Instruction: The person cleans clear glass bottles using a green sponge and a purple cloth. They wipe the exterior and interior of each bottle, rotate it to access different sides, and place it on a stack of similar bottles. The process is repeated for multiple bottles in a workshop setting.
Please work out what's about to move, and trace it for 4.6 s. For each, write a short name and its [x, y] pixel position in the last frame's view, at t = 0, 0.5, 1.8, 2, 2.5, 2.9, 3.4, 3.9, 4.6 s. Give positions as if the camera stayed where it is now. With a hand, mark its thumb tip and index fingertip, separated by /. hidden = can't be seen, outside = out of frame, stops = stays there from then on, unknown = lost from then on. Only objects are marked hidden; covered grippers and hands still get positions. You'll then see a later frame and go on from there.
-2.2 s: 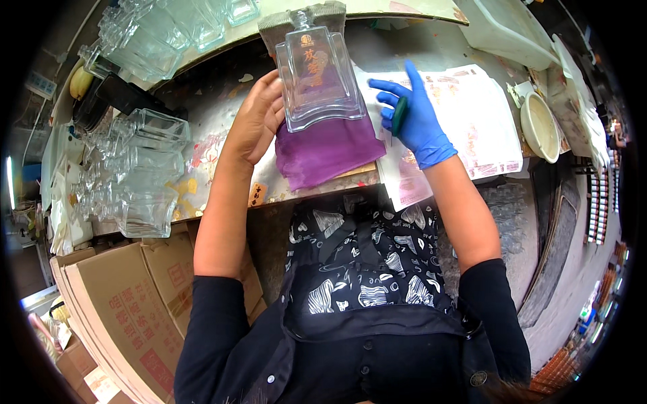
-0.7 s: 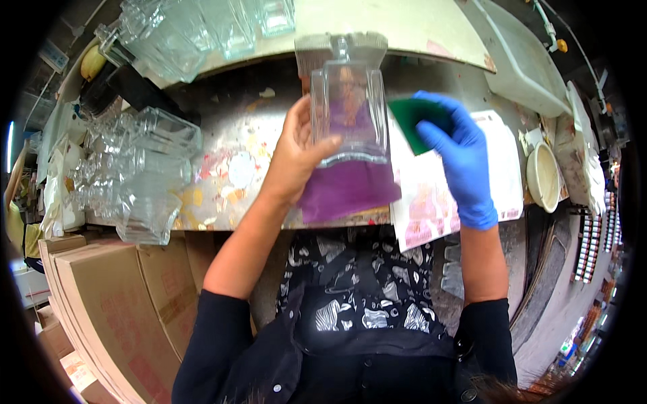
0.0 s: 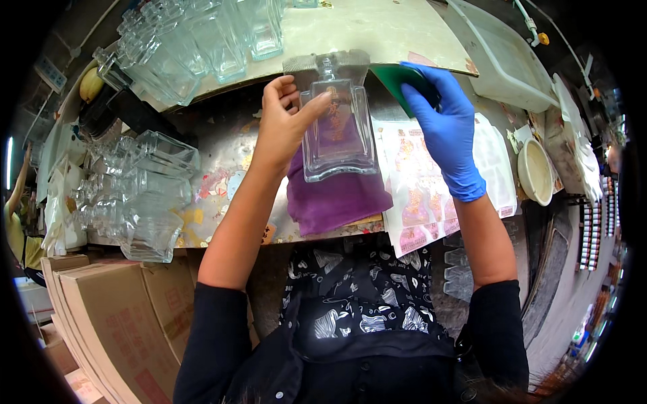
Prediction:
clear glass bottle: [337, 125] [337, 127] [335, 127] [335, 127] [335, 127] [335, 124] [340, 125] [344, 126] [481, 299]
flat green squeegee: [402, 86] [404, 114] [356, 50] [328, 105] [339, 62] [348, 162] [381, 66] [363, 36] [469, 325]
left hand: [326, 100]/[291, 82] [336, 89]/[293, 80] [256, 81]/[281, 87] [253, 103]/[277, 106] [275, 101]/[296, 103] [285, 80]/[320, 97] [335, 94]/[312, 92] [301, 80]/[321, 94] [508, 259]/[514, 206]
right hand: [404, 92]/[404, 71] [407, 119]/[407, 99] [356, 59]/[350, 50] [353, 119]/[338, 108] [345, 88]/[340, 75] [353, 168]/[342, 152] [387, 59]/[384, 53] [367, 32]/[367, 29] [477, 300]/[480, 291]

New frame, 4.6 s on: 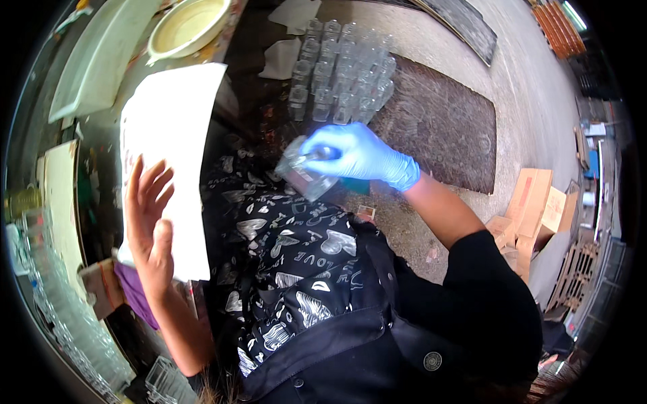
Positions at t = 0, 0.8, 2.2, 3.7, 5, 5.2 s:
clear glass bottle: [306, 170] [379, 120] hidden hidden hidden hidden
clear glass bottle: hidden hidden [53, 268] [127, 296] stops
flat green squeegee: [355, 184] [385, 140] hidden [107, 281] [164, 275] [173, 281]
gold lettering decal: hidden hidden hidden [138, 320] [122, 296] [123, 298]
left hand: [164, 222]/[139, 159] [133, 252]/[121, 236] [42, 258]/[51, 294] [109, 305]/[117, 292] [121, 310]/[117, 300] [137, 315]/[121, 301]
right hand: [314, 168]/[308, 154] [382, 114]/[390, 107] [220, 125]/[203, 127] [122, 320]/[117, 308] [130, 303]/[139, 277] [142, 308]/[140, 278]

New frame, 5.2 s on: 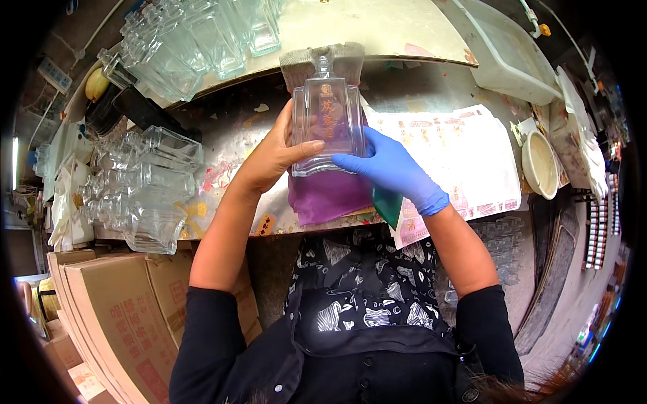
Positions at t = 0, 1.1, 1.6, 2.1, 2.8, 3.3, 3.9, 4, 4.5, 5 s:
flat green squeegee: [387, 204] [386, 196] [387, 190] [387, 190] [385, 195] [385, 193] [385, 199] [386, 197] [403, 198] [409, 206]
gold lettering decal: [328, 114] [328, 110] [328, 102] stops
left hand: [321, 143]/[306, 102] [310, 127]/[312, 102] [316, 128]/[313, 100] [320, 132]/[311, 100] [315, 131]/[315, 109] [311, 134]/[309, 108] [315, 141]/[305, 110] [307, 134]/[302, 109] [324, 117]/[295, 90] [327, 115]/[302, 89]
right hand: [338, 155]/[349, 138] [350, 130]/[348, 137] [353, 125]/[352, 137] [347, 130]/[350, 140] [348, 132]/[352, 131] [359, 123]/[352, 139] [350, 134]/[353, 139] [362, 123]/[354, 133] [407, 128]/[373, 151] [413, 136]/[377, 157]

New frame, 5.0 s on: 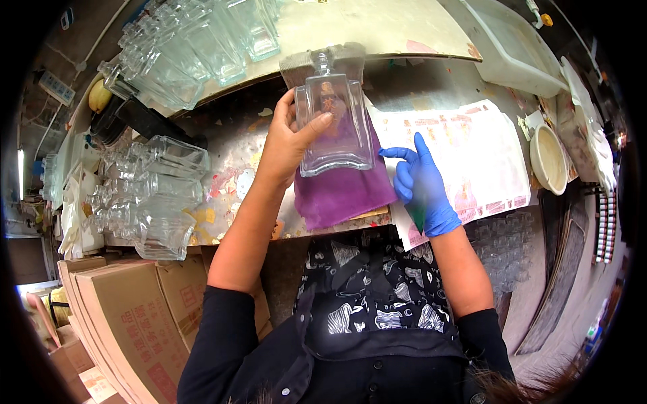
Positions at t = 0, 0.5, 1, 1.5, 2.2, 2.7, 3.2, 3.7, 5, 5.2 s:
clear glass bottle: [332, 120] [331, 119] [332, 120] [332, 120] [333, 118] [332, 118] [334, 121] [336, 126] [462, 289] [460, 253]
flat green squeegee: [417, 207] [420, 208] [427, 203] [416, 177] [342, 63] [329, 140] [348, 29] [428, 100] [448, 303] [445, 267]
left hand: [330, 118]/[304, 92] [305, 107]/[300, 95] [324, 144]/[300, 109] [312, 139]/[301, 112] [319, 144]/[304, 112] [284, 124]/[303, 112] [288, 103]/[311, 100] [310, 109]/[321, 97] [473, 237]/[466, 203] [459, 222]/[445, 187]
right hand: [419, 135]/[383, 158] [420, 141]/[388, 158] [426, 140]/[393, 154] [444, 149]/[408, 152] [341, 73]/[336, 58] [353, 156]/[339, 152] [351, 31]/[356, 23] [401, 49]/[388, 68] [462, 279]/[465, 281] [459, 248]/[462, 253]

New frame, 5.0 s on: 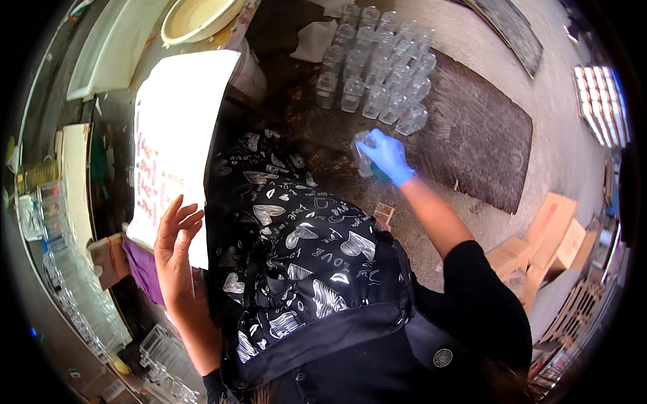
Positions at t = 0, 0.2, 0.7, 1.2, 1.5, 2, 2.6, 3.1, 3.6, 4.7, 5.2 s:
clear glass bottle: [364, 155] [331, 130] [319, 115] [313, 114] [313, 114] [313, 114] [313, 114] [313, 114] [313, 114] [317, 116] [319, 113]
flat green squeegee: [380, 173] [344, 151] [343, 131] [342, 112] [361, 58] [365, 54] [359, 78] [352, 77] [349, 105] hidden hidden
left hand: [185, 229]/[179, 198] [166, 245]/[161, 220] [155, 262]/[152, 245] [129, 286]/[126, 271] [123, 277]/[105, 273] [116, 222]/[101, 218] [117, 222]/[104, 216] [103, 235]/[97, 227] [97, 243]/[95, 233] unknown
right hand: [358, 144]/[367, 138] [329, 125]/[340, 122] [313, 118]/[323, 112] [333, 81]/[338, 74] [354, 36]/[357, 28] [351, 35]/[355, 32] [335, 60]/[338, 57] [331, 54]/[336, 49] [328, 81]/[327, 75] [322, 113]/[324, 112] [322, 111]/[324, 112]

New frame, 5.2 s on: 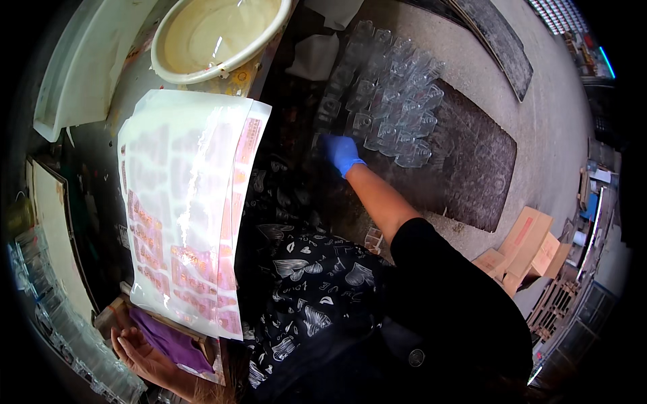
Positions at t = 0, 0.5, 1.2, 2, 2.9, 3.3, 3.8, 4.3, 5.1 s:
clear glass bottle: hidden hidden hidden hidden hidden hidden [80, 335] [85, 359] [128, 341]
flat green squeegee: hidden hidden hidden hidden hidden hidden [274, 260] [263, 278] [246, 308]
right hand: [324, 144]/[325, 144] [324, 144]/[325, 143] [325, 144]/[326, 144] [324, 143]/[326, 142] [337, 148]/[338, 135] [332, 126]/[321, 119] [228, 235]/[203, 237] [251, 231]/[224, 235] [172, 299]/[174, 286]

